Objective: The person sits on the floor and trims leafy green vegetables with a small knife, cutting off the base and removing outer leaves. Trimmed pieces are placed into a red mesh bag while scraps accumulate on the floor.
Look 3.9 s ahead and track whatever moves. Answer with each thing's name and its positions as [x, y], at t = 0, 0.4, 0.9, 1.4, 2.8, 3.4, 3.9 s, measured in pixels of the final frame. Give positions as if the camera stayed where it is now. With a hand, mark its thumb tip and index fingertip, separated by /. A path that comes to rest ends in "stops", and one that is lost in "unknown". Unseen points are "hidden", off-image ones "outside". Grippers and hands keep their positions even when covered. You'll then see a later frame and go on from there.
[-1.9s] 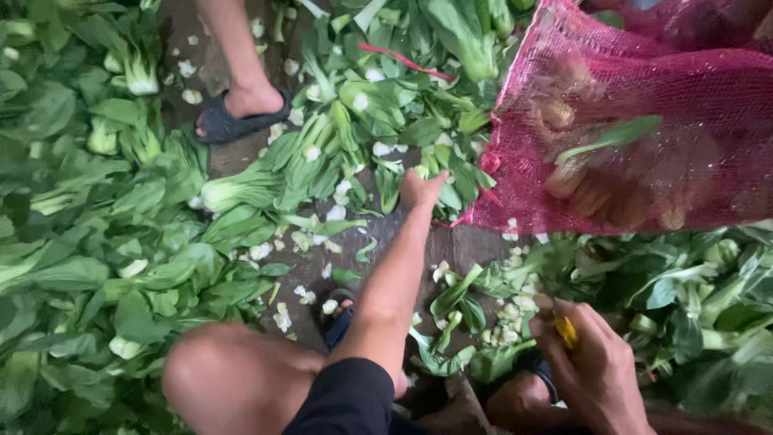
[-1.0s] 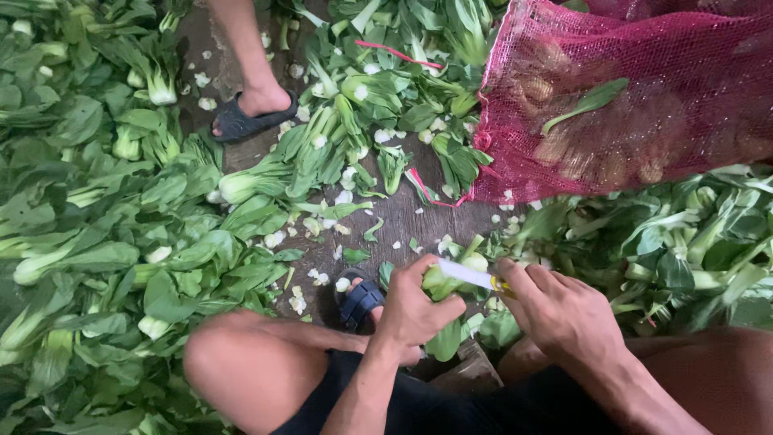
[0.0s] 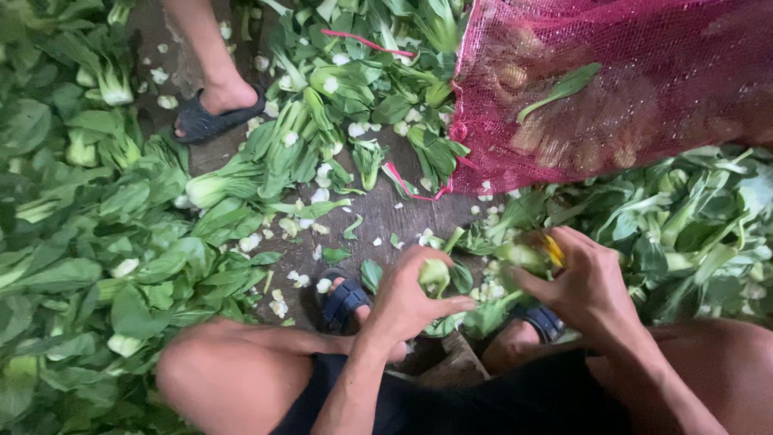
yellow-handled knife: [551, 248] [517, 245] [603, 227] [572, 231] [543, 270] [517, 302] [541, 309]
handful of small bok choy: [440, 278] [478, 270] [455, 246] [420, 171] [462, 308] [407, 320] [458, 316]
small dark-leaved bok choy: [435, 153] [435, 153] [435, 153] [443, 178] [483, 280] hidden hidden
left hand: [471, 300]/[448, 268] [488, 289]/[466, 268] [469, 248]/[461, 228] [428, 167]/[407, 163] [477, 322]/[468, 295] [437, 376]/[432, 337] [459, 322]/[444, 297]
right hand: [510, 273]/[524, 237] [482, 275]/[502, 257] [555, 241]/[557, 229] [546, 242]/[560, 220] [490, 301]/[502, 275] [499, 336]/[511, 296] [496, 335]/[518, 296]

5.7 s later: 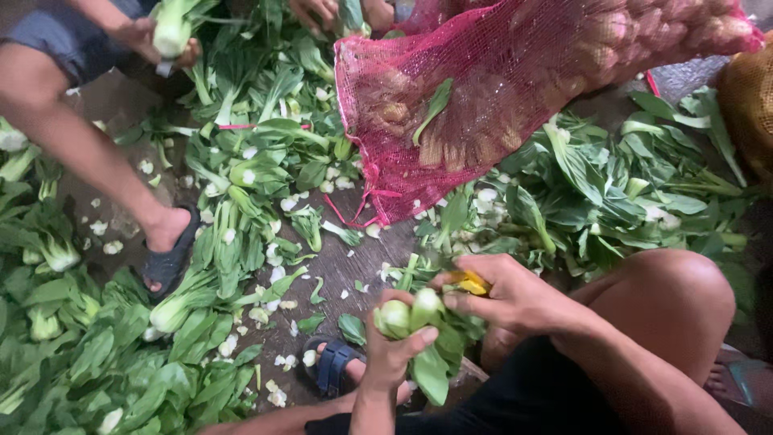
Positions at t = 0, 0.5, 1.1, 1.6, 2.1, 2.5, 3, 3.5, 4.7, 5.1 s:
yellow-handled knife: [469, 282] [491, 240] [519, 187] [497, 255] [452, 221] [512, 214] [669, 197] [683, 228] [677, 187] [597, 252]
red mesh bag: [495, 85] [495, 85] [495, 85] [495, 85] [495, 85] [495, 85] [564, 41] [574, 32] [525, 44] [441, 116]
handful of small bok choy: [417, 329] [381, 309] hidden hidden hidden hidden hidden hidden hidden hidden
large bunch of bok choy: hidden hidden hidden hidden hidden hidden hidden hidden [421, 183] [325, 265]
left hand: [433, 331]/[417, 301] [344, 305]/[358, 296] [117, 273]/[93, 266] [513, 271]/[470, 263] [512, 240]/[458, 229] [524, 253]/[515, 221] [437, 150]/[440, 153] [462, 79]/[466, 73] [363, 189]/[379, 180] [305, 279]/[297, 277]

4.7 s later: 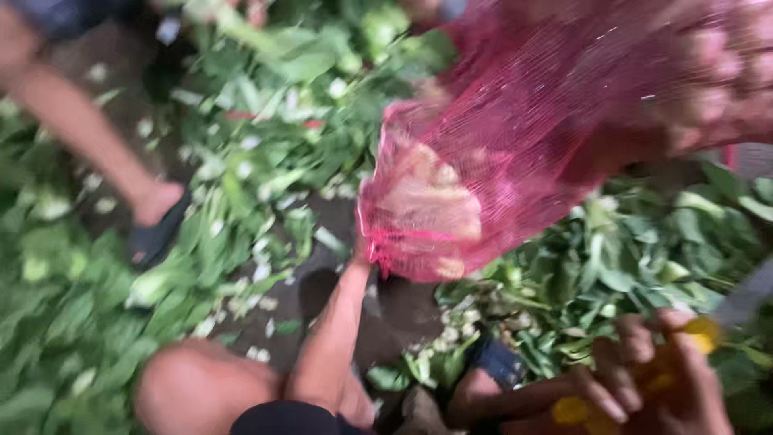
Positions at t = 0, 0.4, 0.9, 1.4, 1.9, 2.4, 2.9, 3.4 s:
yellow-handled knife: [688, 344] [574, 373] [566, 311] [453, 330] [503, 327] [483, 330] [540, 332] [468, 337]
red mesh bag: [556, 133] [421, 216] stops
large bunch of bok choy: [423, 205] [316, 259] [317, 249] stops
bok choy head: hidden hidden hidden [414, 326] [404, 314] [425, 367] [378, 314] [403, 384]
slim bok choy head: hidden hidden [347, 298] [347, 298] [347, 298] [347, 298] [347, 298] [407, 338]
left hand: [363, 194]/[384, 184] [288, 270]/[284, 262] [397, 291]/[399, 270] [435, 351]/[394, 315] [417, 329]/[402, 301] [434, 391]/[427, 354] [385, 320]/[391, 303] [397, 375]/[407, 357]
right hand: [696, 343]/[671, 315] [654, 314]/[633, 301] [548, 321]/[536, 308] [418, 358]/[448, 309] [494, 371]/[503, 330] [496, 366]/[496, 347] [516, 326]/[525, 314] [440, 361]/[448, 324]

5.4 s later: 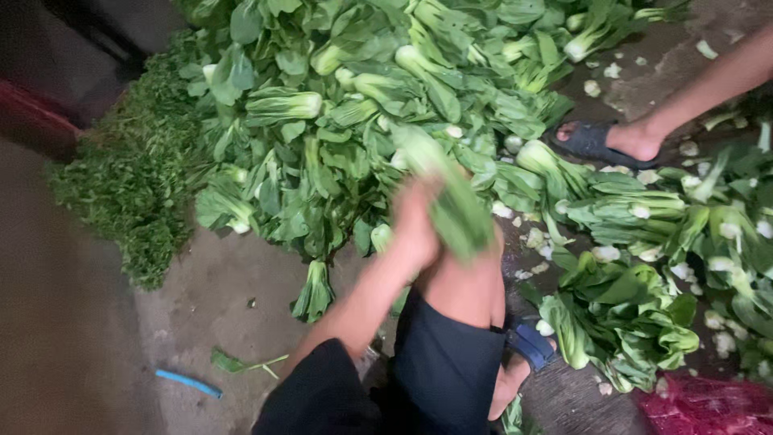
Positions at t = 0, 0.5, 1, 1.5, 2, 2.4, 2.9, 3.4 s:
bok choy head: hidden hidden hidden [576, 421] outside outside outside outside
left hand: [431, 195]/[443, 187] outside [584, 333]/[597, 331] [581, 423]/[607, 410] outside outside outside outside

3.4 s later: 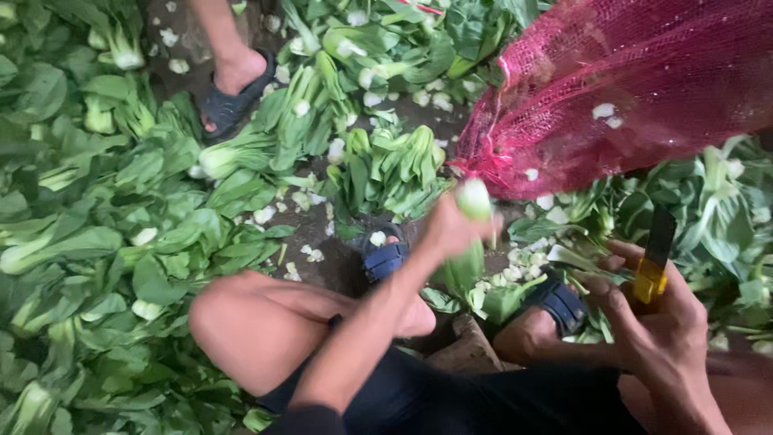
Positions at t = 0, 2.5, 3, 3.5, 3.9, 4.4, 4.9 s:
yellow-handled knife: [652, 266] hidden [597, 237] [537, 271] [572, 282] [562, 234] [573, 234]
bok choy head: hidden [404, 168] [435, 174] [475, 271] [456, 238] [464, 278] hidden
left hand: [500, 220]/[483, 188] [77, 40]/[85, 42] [438, 177]/[432, 148] [492, 300]/[476, 229] [471, 256]/[454, 223] [473, 283]/[457, 249] [325, 206]/[331, 181]

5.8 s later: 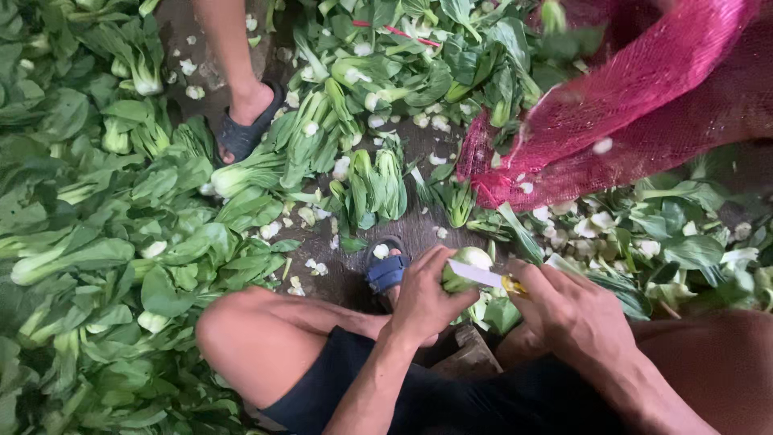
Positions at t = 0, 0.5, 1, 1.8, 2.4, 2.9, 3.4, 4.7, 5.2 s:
yellow-handled knife: [493, 279] [567, 277] [632, 249] [528, 270] [576, 270] [557, 285] [505, 299] hidden [537, 266]
bok choy head: [469, 271] [474, 291] [395, 240] hidden hidden hidden hidden hidden hidden
pair of bok choy heads: hidden hidden hidden [420, 225] [461, 294] [482, 290] [473, 293] hidden hidden
small bok choy head: hidden hidden hidden hidden hidden hidden hidden [387, 159] [438, 229]
left hand: [474, 287]/[465, 259] [482, 318]/[481, 288] [404, 240]/[404, 217] [418, 242]/[404, 204] [474, 307]/[465, 267] [497, 316]/[489, 274] [487, 308]/[474, 270] [395, 172]/[374, 148] [449, 237]/[424, 206]
right hand: [519, 301]/[517, 266] [545, 319]/[548, 274] [602, 263]/[634, 229] [511, 273]/[518, 250] [558, 272]/[557, 251] [512, 311]/[523, 273] [530, 317]/[528, 281] unknown

